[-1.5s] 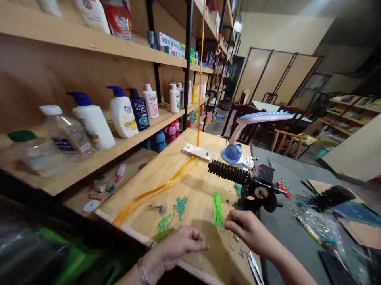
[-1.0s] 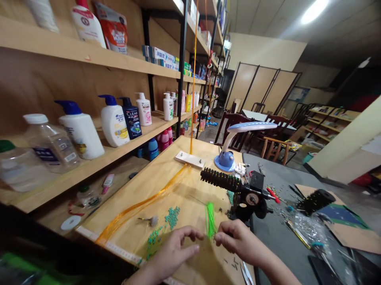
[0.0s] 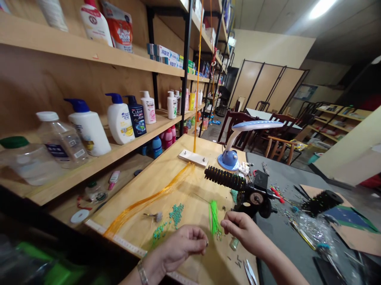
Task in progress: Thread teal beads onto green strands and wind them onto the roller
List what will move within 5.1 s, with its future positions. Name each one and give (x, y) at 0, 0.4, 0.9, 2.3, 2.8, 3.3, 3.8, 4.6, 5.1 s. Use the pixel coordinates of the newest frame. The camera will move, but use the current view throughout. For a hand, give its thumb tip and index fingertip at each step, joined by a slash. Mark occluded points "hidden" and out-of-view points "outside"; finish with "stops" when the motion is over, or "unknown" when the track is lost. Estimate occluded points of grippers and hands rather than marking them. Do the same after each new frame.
left hand: (211, 247)/(207, 245) (207, 249)/(203, 246) (218, 242)/(218, 241) (213, 252)/(214, 245) (213, 246)/(208, 250) (217, 241)/(213, 248) (208, 241)/(206, 251) (219, 240)/(215, 248) (218, 242)/(217, 249)
right hand: (219, 220)/(227, 233) (218, 220)/(227, 235) (216, 221)/(221, 246) (217, 235)/(221, 248) (220, 234)/(226, 242) (219, 234)/(228, 242) (221, 226)/(226, 237) (221, 230)/(228, 240) (219, 230)/(226, 242)

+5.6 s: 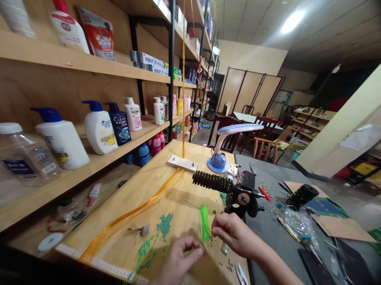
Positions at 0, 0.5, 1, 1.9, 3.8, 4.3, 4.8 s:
thin green strand: (208, 241) (209, 239) (206, 241) (207, 240) hidden hidden (213, 191)
left hand: (204, 250)/(203, 254) (211, 240)/(208, 254) (201, 247)/(200, 252) (205, 243)/(204, 253) unknown
right hand: (210, 229)/(216, 240) (209, 233)/(217, 243) (209, 231)/(214, 241) (210, 231)/(216, 240) (264, 215)/(253, 208) unknown

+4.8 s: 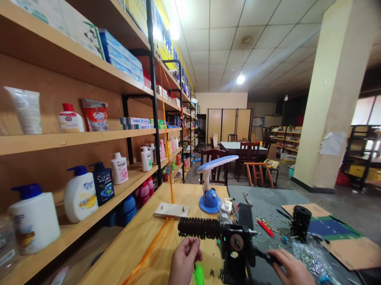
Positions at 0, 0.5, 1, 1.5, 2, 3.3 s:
left hand: (201, 240)/(200, 246) (202, 238)/(202, 241) (202, 240)/(203, 245) (198, 243)/(202, 250) (199, 242)/(197, 256) (193, 244)/(197, 236)
right hand: (272, 258)/(266, 252) (269, 253)/(264, 249) (267, 243)/(260, 239) (263, 236)/(256, 233) (261, 233)/(254, 230) (198, 246)/(200, 259)

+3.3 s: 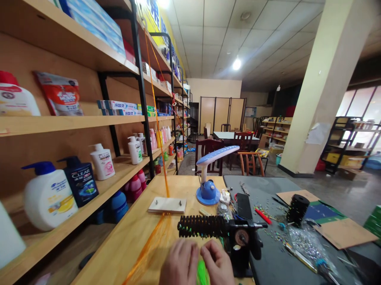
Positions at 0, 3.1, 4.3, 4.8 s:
thin green strand: (201, 241) (205, 235) (206, 232) hidden
left hand: (197, 245)/(200, 236) (205, 223)/(207, 221) (204, 230)/(207, 221) (205, 228)/(206, 224)
right hand: (202, 246)/(204, 258) (205, 234)/(206, 251) (206, 233)/(208, 249) unknown

